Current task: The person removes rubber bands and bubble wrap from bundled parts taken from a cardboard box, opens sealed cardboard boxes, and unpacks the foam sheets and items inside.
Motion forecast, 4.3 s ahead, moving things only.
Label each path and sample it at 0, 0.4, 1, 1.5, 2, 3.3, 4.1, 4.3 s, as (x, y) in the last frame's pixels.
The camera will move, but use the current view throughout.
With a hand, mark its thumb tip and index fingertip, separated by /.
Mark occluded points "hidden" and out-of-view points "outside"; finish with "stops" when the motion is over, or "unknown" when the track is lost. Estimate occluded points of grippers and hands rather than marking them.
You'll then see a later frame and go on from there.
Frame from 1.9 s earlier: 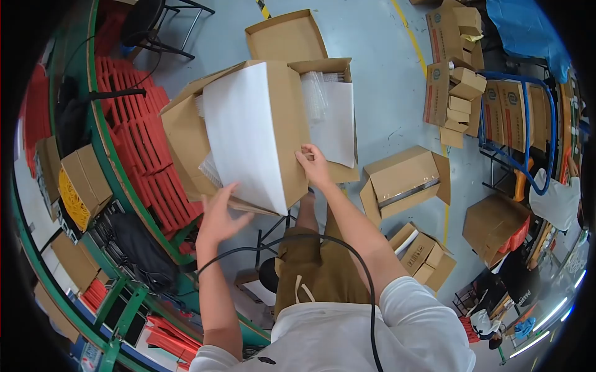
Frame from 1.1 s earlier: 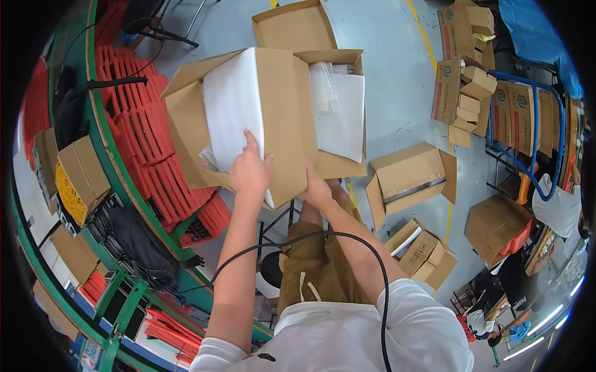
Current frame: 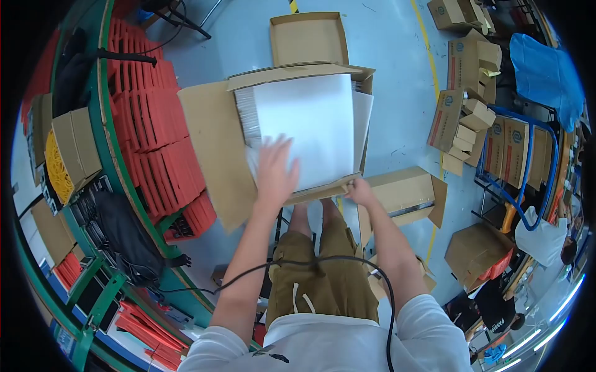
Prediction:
open cardboard box with white foam sheets: (289, 135) (309, 149) (364, 154) (363, 106) (357, 126) (346, 107) stops
taped cardboard box: hidden (213, 133) (213, 133) (213, 133) (213, 133) (244, 120) (245, 145) (243, 147)
left hand: (296, 162)/(286, 138) (252, 188)/(244, 182) (317, 193)/(309, 180) (306, 123)/(302, 108) (318, 164)/(305, 145) (203, 129)/(197, 134) (213, 162)/(220, 166) (210, 166)/(218, 169)
right hand: (349, 184)/(351, 187) (363, 205)/(361, 206) (421, 213)/(421, 213) (407, 170)/(411, 171) (390, 205)/(398, 205) (281, 96)/(293, 93) (279, 117)/(276, 123) (275, 115)/(276, 121)

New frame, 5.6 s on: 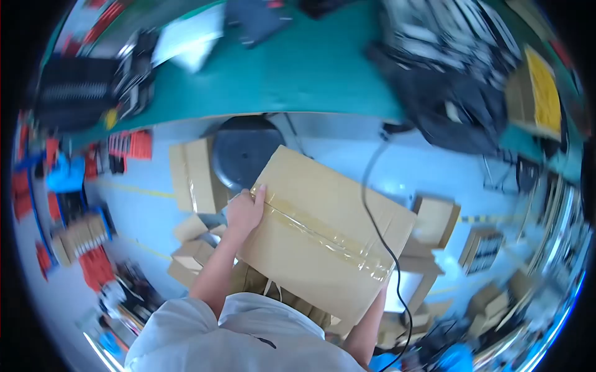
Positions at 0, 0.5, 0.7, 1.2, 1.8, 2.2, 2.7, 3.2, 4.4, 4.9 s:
taped cardboard box: (321, 237) (195, 224) (175, 215) (174, 177) (181, 176) stops
black round stool: (247, 153) (247, 153) (247, 153) (247, 153) (246, 155) (258, 171) (246, 164) hidden hidden hidden
left hand: (262, 187)/(248, 199) (157, 231)/(170, 241) (142, 228)/(155, 236) (185, 189)/(173, 183) (220, 162)/(212, 161) (236, 190)/(222, 185) (238, 188)/(236, 189) (225, 186)/(223, 187) (203, 176)/(203, 175) (217, 180)/(218, 180)
right hand: (389, 251)/(376, 244) (227, 186)/(232, 191) (194, 179)/(202, 182) (195, 226)/(196, 222) (239, 136)/(232, 111) (247, 155)/(244, 135) (85, 196)/(94, 227) (93, 270)/(119, 302) (93, 146)/(129, 183) (130, 150)/(134, 150)

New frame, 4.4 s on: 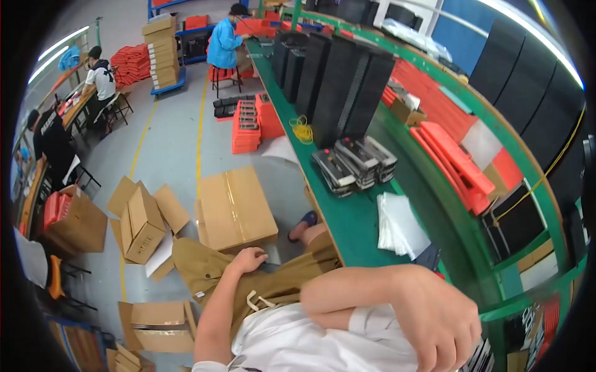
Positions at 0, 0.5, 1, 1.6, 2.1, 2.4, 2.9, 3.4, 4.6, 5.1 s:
stack of bubble wrap bags: (400, 226) (400, 226) (400, 226) (384, 220) (275, 224) (171, 282) (173, 340) (168, 313) (158, 321) (158, 321)
narrow cardboard box of bubble wrap: (158, 326) (158, 326) (158, 326) (158, 326) (158, 326) (158, 326) (158, 326) (158, 325) (155, 325) (181, 323)
left hand: (264, 256)/(262, 252) (256, 263)/(253, 262) (251, 253)/(250, 256) (247, 247)/(249, 250) (253, 234)/(253, 219) (171, 283)/(170, 279) (174, 336)/(172, 345) (169, 314)/(168, 320) (195, 316)/(179, 316) (228, 329)/(226, 329)
right hand: (471, 327)/(459, 352) (310, 196)/(308, 198) (444, 207)/(444, 208) (382, 216)/(393, 209) (287, 226)/(291, 208) (187, 254)/(188, 256) (226, 256)/(229, 261) (246, 259)/(249, 264) (249, 262)/(252, 267) (247, 259)/(248, 262)

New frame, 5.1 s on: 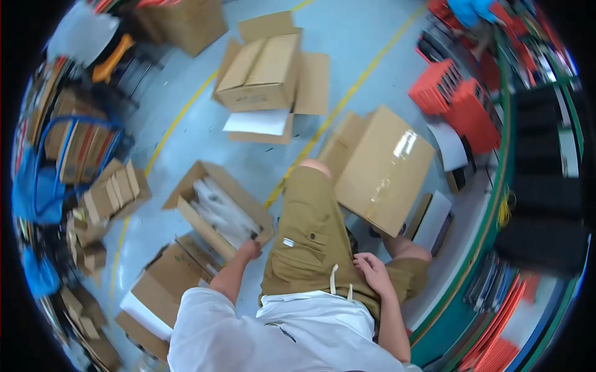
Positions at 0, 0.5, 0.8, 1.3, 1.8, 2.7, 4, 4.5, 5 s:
small yellow utility knife: hidden hidden hidden hidden hidden (549, 243) (413, 130) (402, 148) (375, 207)
left hand: (259, 251)/(257, 247) (272, 206)/(272, 196) (373, 192)/(372, 183) (358, 236)/(354, 235) (356, 233)/(353, 233) (361, 222)/(369, 194) (345, 205)/(364, 184) stops
right hand: (362, 258)/(358, 257) (417, 300)/(419, 290) (407, 301)/(406, 296) (445, 333)/(443, 327) unknown

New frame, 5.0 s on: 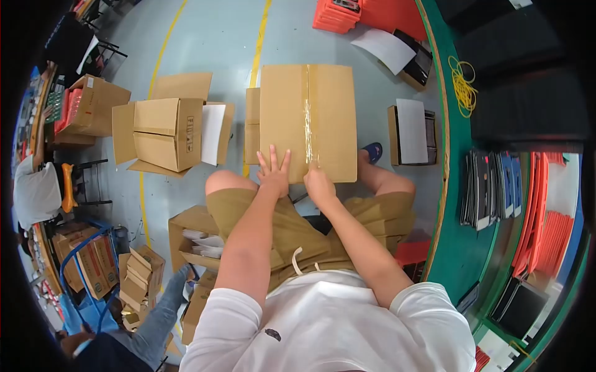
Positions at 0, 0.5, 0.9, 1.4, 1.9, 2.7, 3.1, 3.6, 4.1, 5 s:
small yellow utility knife: (310, 167) (325, 185) (322, 186) (286, 193) (351, 121) (305, 59) (303, 63) (323, 63) (336, 8) hidden
left hand: (280, 185)/(287, 150) (278, 169)/(270, 143) (261, 157)/(265, 164) (262, 157)/(266, 166) (267, 146)/(261, 151) (265, 146)/(259, 150) (265, 147)/(258, 150) (265, 147)/(258, 151) (264, 147)/(259, 153) (269, 142)/(258, 134)
right hand: (311, 173)/(313, 172) (328, 190)/(325, 190) (326, 185)/(321, 187) (289, 189)/(285, 192) (350, 123)/(347, 122) (309, 58)/(306, 60) (306, 60)/(304, 62) (326, 61)/(325, 63) (340, 15)/(340, 12) unknown

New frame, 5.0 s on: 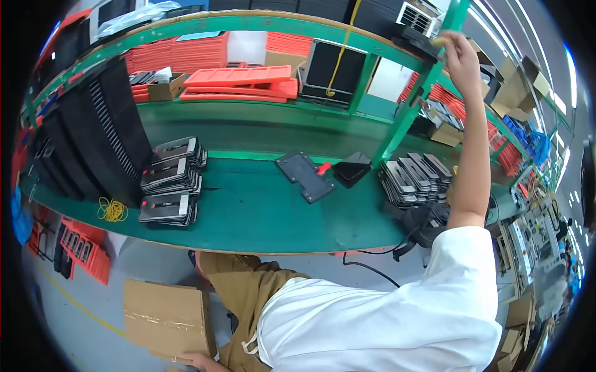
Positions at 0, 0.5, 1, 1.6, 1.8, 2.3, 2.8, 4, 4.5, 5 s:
taped cardboard box: (168, 319) (168, 320) (165, 319) (159, 323) (159, 323) (156, 315) (159, 323) (169, 332) stops
small yellow utility knife: (439, 42) (427, 94) hidden hidden hidden hidden hidden hidden hidden hidden
white foam sheet: hidden hidden hidden hidden hidden (125, 323) (125, 323) hidden outside outside
left hand: (182, 350)/(179, 356) (187, 348)/(182, 354) (184, 349)/(191, 359) (184, 344)/(191, 358) (184, 343)/(190, 357) (182, 326)/(169, 325) (196, 362)/(192, 365) outside outside outside
right hand: (441, 43)/(437, 37) (430, 90)/(431, 87) (246, 213)/(233, 207) (199, 335)/(198, 331) (202, 335)/(200, 332) (181, 301)/(176, 295) (166, 308)/(161, 293) (203, 350)/(195, 347) (230, 324)/(227, 320) (231, 322)/(230, 318)

